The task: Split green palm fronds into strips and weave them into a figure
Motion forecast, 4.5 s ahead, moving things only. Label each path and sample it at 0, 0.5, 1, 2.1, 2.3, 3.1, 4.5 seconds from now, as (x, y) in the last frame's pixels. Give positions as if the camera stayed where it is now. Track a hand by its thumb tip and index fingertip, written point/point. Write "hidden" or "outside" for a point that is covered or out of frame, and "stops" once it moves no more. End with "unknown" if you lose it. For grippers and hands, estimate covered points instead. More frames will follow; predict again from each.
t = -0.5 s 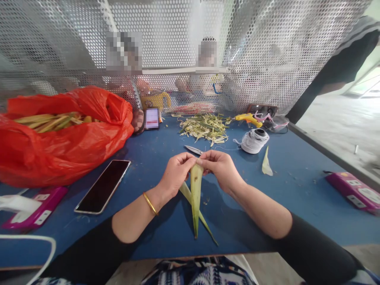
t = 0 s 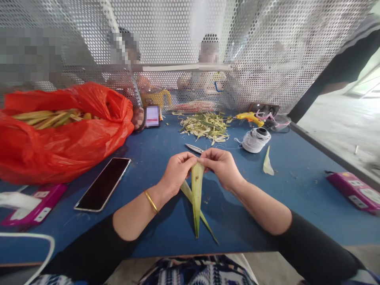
pale green palm leaf: (197, 192) (198, 191) (199, 194) (196, 188) (195, 188) (195, 188) (190, 183)
left hand: (199, 159)/(197, 165) (198, 155)/(197, 161) (196, 156)/(195, 163) (192, 153)/(192, 159) (191, 152)/(191, 158) (189, 152)/(189, 158) (179, 146)/(178, 152)
right hand: (195, 159)/(202, 162) (196, 157)/(200, 158) (195, 159)/(202, 162) (189, 167)/(198, 166) (188, 168)/(196, 167) (189, 165)/(198, 170) (187, 176)/(194, 178)

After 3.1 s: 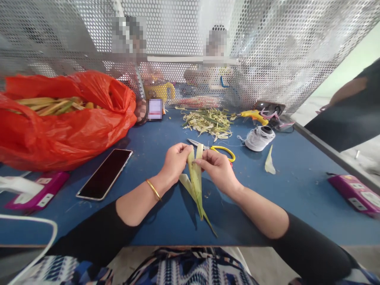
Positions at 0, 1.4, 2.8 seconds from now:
pale green palm leaf: (197, 182) (192, 177) (207, 186)
left hand: (192, 147)/(192, 153) (182, 140)/(181, 146) (206, 151)/(202, 158)
right hand: (193, 159)/(201, 165) (191, 170)/(198, 172) (194, 157)/(202, 155)

